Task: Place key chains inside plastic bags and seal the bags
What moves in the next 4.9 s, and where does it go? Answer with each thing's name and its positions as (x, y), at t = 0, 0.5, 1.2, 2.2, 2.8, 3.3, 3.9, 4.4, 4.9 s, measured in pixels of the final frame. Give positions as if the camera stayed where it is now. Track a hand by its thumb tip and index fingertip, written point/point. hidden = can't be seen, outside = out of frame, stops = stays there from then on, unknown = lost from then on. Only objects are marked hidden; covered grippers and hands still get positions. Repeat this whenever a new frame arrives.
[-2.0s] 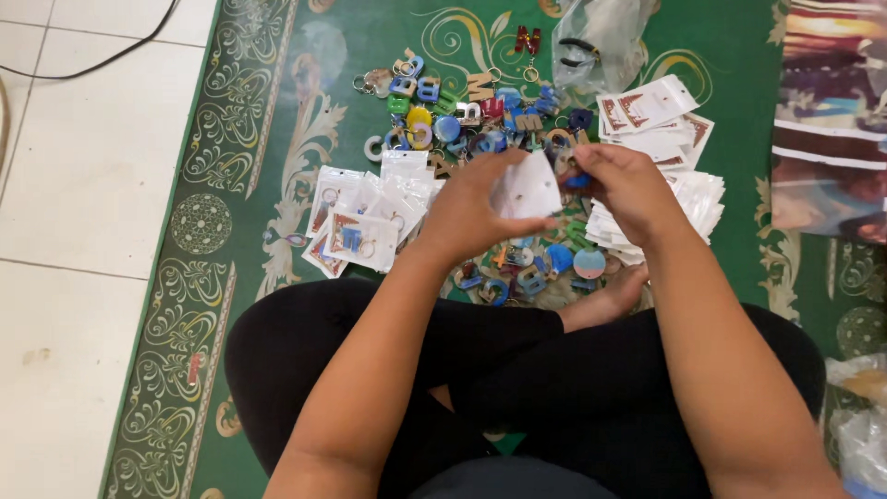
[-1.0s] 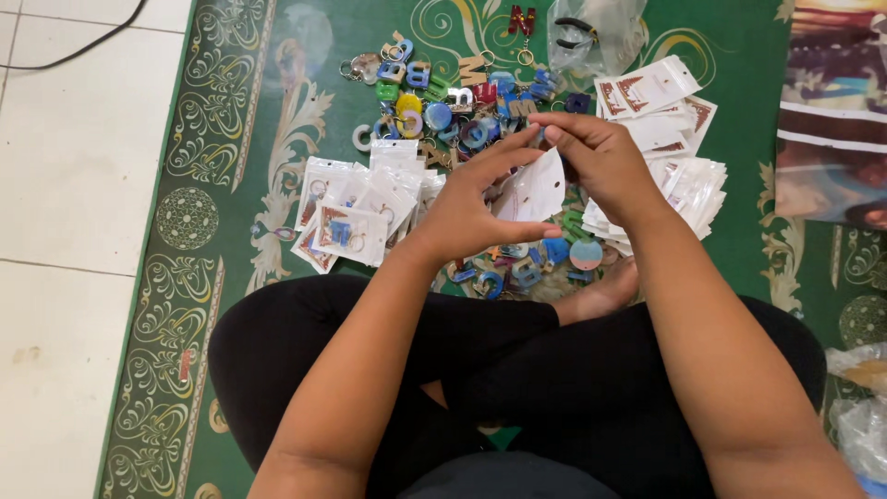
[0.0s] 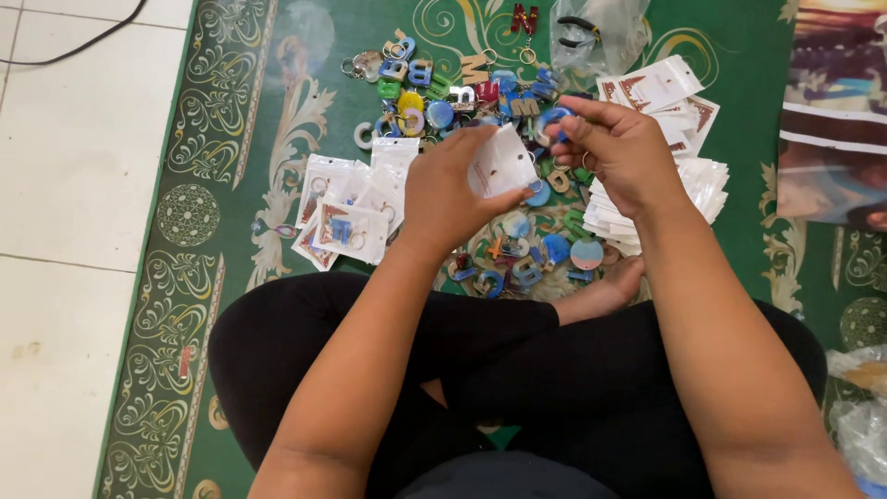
white plastic bag with clear window: (500, 165) (503, 176) (510, 184) (515, 182) (514, 162) (519, 162) (514, 135) (525, 180) (512, 182)
blue letter C keychain: (554, 128) (527, 163) (508, 185) (501, 184) (498, 163) (498, 163) (499, 145) (511, 201) (505, 203)
left hand: (528, 195)/(495, 128) (523, 208)/(506, 141) (522, 219)/(516, 147) (535, 224)/(527, 143) (465, 141)/(479, 120) (479, 144)/(485, 137) (476, 131)/(478, 124) (516, 170)/(518, 164) (515, 156)/(507, 145)
right hand: (566, 125)/(563, 100) (546, 159)/(535, 145) (530, 185)/(529, 171) (539, 192)/(517, 185) (555, 172)/(522, 159) (559, 170)/(520, 155) (558, 123)/(560, 115) (541, 139)/(546, 139) (531, 159)/(537, 151)

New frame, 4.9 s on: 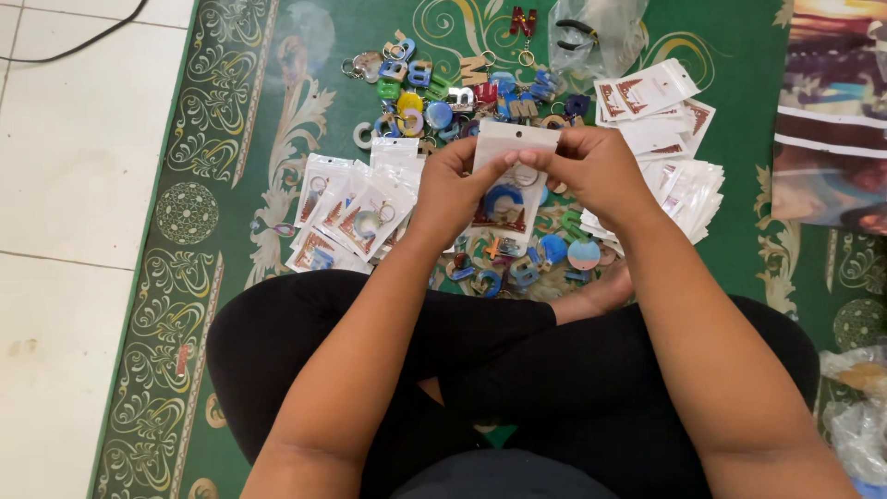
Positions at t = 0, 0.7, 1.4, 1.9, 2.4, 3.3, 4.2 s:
white plastic bag with clear window: (510, 182) (508, 179) (507, 184) (510, 185) (513, 177) (502, 177) (547, 146)
blue letter C keychain: (503, 202) (503, 202) (500, 204) (505, 207) (510, 199) (504, 197) (543, 163)
left hand: (514, 156)/(506, 145) (504, 145)/(504, 145) (509, 157)/(500, 150) (510, 152)/(505, 149) (493, 135)/(505, 141) (464, 141)/(473, 149) (541, 194)/(527, 215)
right hand: (529, 159)/(535, 151) (534, 150)/(533, 146) (523, 156)/(524, 151) (530, 156)/(536, 155) (535, 143)/(549, 147) (535, 133)/(533, 137) (581, 118)/(575, 121)

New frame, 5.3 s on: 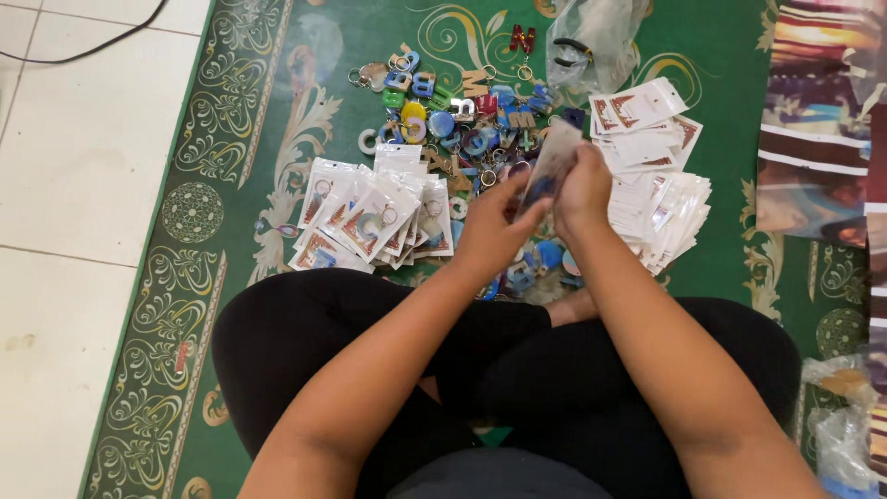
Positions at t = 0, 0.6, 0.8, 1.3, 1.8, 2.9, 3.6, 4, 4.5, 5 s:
white plastic bag with clear window: (549, 169) (408, 156) (385, 180) (370, 184) (356, 179) stops
blue letter C keychain: (542, 186) (404, 174) (380, 189) (358, 187) (350, 187) stops
white plastic bag with clear window: (647, 105) (647, 105) (647, 105) (647, 105) (647, 105) (642, 116) (506, 155) (520, 160) (515, 158) (511, 160)
left hand: (553, 204)/(526, 160) (402, 178)/(392, 174) (375, 193)/(357, 188) (385, 213)/(367, 199) (483, 292)/(471, 283) (518, 311)/(500, 305) (538, 167)/(512, 157) (484, 166)/(491, 158) (485, 159)/(492, 155) (520, 177)/(500, 196)
right hand: (580, 146)/(567, 146) (576, 146)/(567, 144) (604, 144)/(598, 142) (757, 154)/(765, 163) (679, 169)/(685, 158) (614, 146)/(618, 126) (537, 167)/(536, 158) (564, 170)/(569, 141) (561, 155)/(558, 147) (516, 192)/(517, 184)

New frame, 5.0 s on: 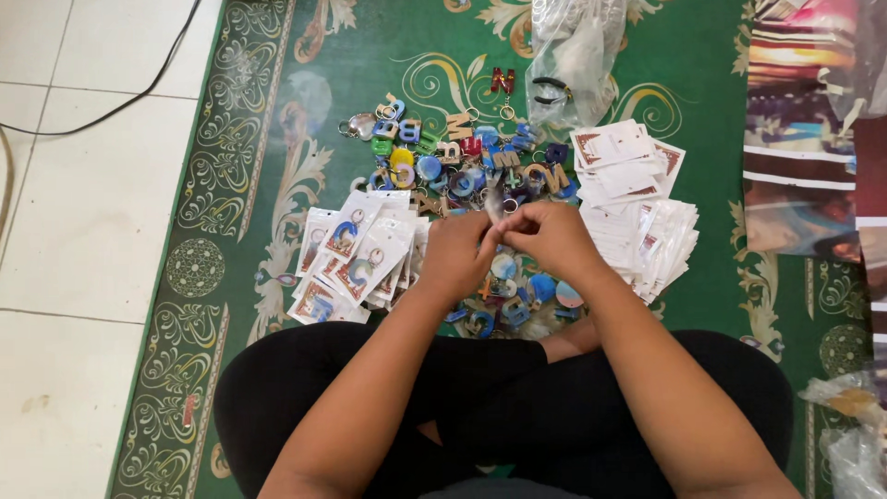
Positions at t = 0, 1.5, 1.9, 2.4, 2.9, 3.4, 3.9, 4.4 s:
white plastic bag with clear window: (495, 208) (498, 230) (501, 236) (482, 214) (452, 192) (457, 192) (462, 196) (464, 199)
left hand: (503, 227)/(486, 243) (499, 257)/(503, 196) (513, 271)/(506, 204) (508, 238)/(482, 187) (480, 210)/(443, 167) (487, 214)/(449, 168) (492, 220)/(456, 172) (492, 222)/(456, 173)
right hand: (502, 238)/(503, 230) (515, 227)/(502, 227) (503, 252)/(497, 230) (561, 176)/(562, 166) (484, 250)/(495, 212) (495, 256)/(493, 252) (517, 205)/(542, 200) (507, 198)/(522, 192)

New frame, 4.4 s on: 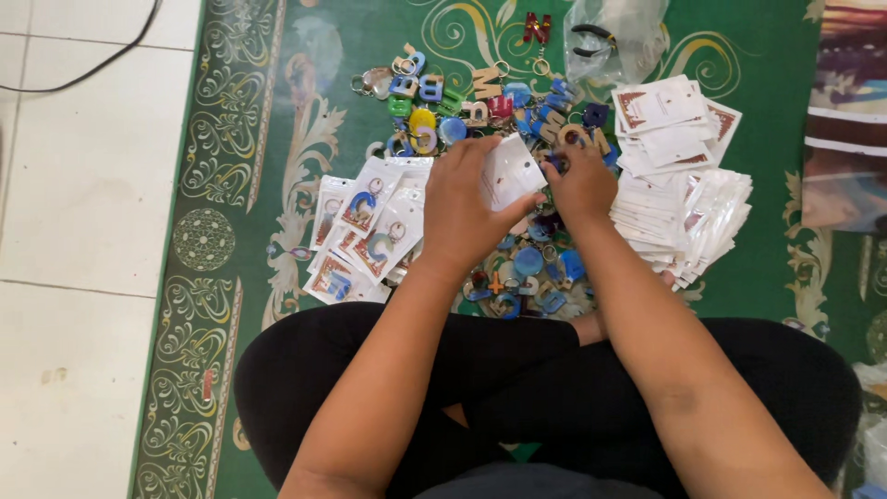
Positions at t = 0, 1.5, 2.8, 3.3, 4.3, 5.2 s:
white plastic bag with clear window: (511, 172) (522, 183) (540, 186) stops
blue and gold letter Q keychain: hidden (642, 156) (636, 180) (617, 193) (720, 205) (653, 188)
left hand: (537, 197)/(497, 139) (547, 208)/(512, 152) (569, 216)/(534, 152) stops
right hand: (541, 165)/(558, 159) (658, 132)/(632, 144) (631, 179)/(617, 155) (607, 211)/(597, 156) (771, 140)/(669, 99) (702, 122)/(599, 163)

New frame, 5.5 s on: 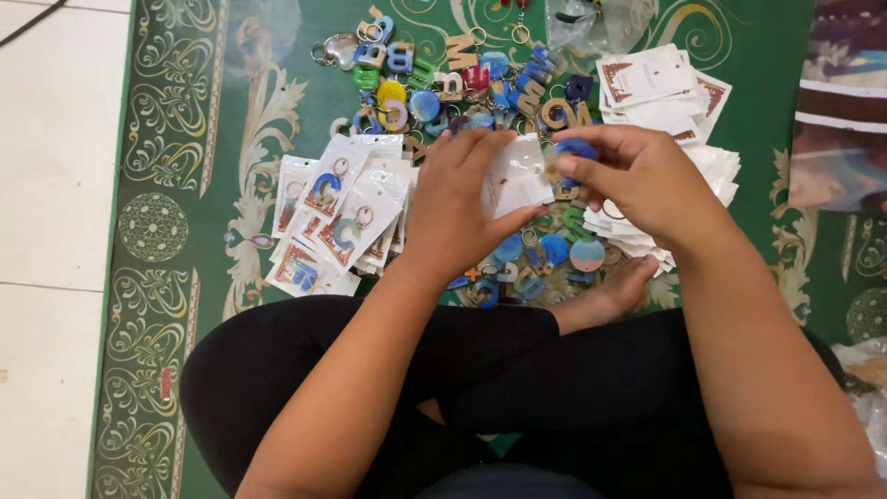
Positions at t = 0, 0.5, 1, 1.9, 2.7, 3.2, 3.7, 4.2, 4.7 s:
white plastic bag with clear window: (516, 176) (519, 184) (519, 187) (522, 188) (522, 183) (521, 186) (505, 139) (503, 135) (486, 122)
blue and gold letter Q keychain: (568, 162) (540, 174) (521, 191) (524, 187) (505, 191) (495, 168) (484, 143) (483, 139) (464, 131)
left hand: (542, 210)/(512, 135) (533, 219)/(519, 140) (535, 222)/(524, 144) (542, 223)/(526, 145) (536, 222)/(521, 139) (539, 225)/(521, 143) (448, 130)/(440, 113) (472, 169)/(460, 99) (464, 140)/(450, 100)
right hand: (565, 160)/(553, 141) (561, 179)/(559, 158) (542, 182)/(542, 173) (548, 190)/(544, 168) (548, 190)/(538, 175) (538, 198)/(517, 182) (570, 146)/(531, 127) (567, 166)/(529, 124) (559, 147)/(547, 119)

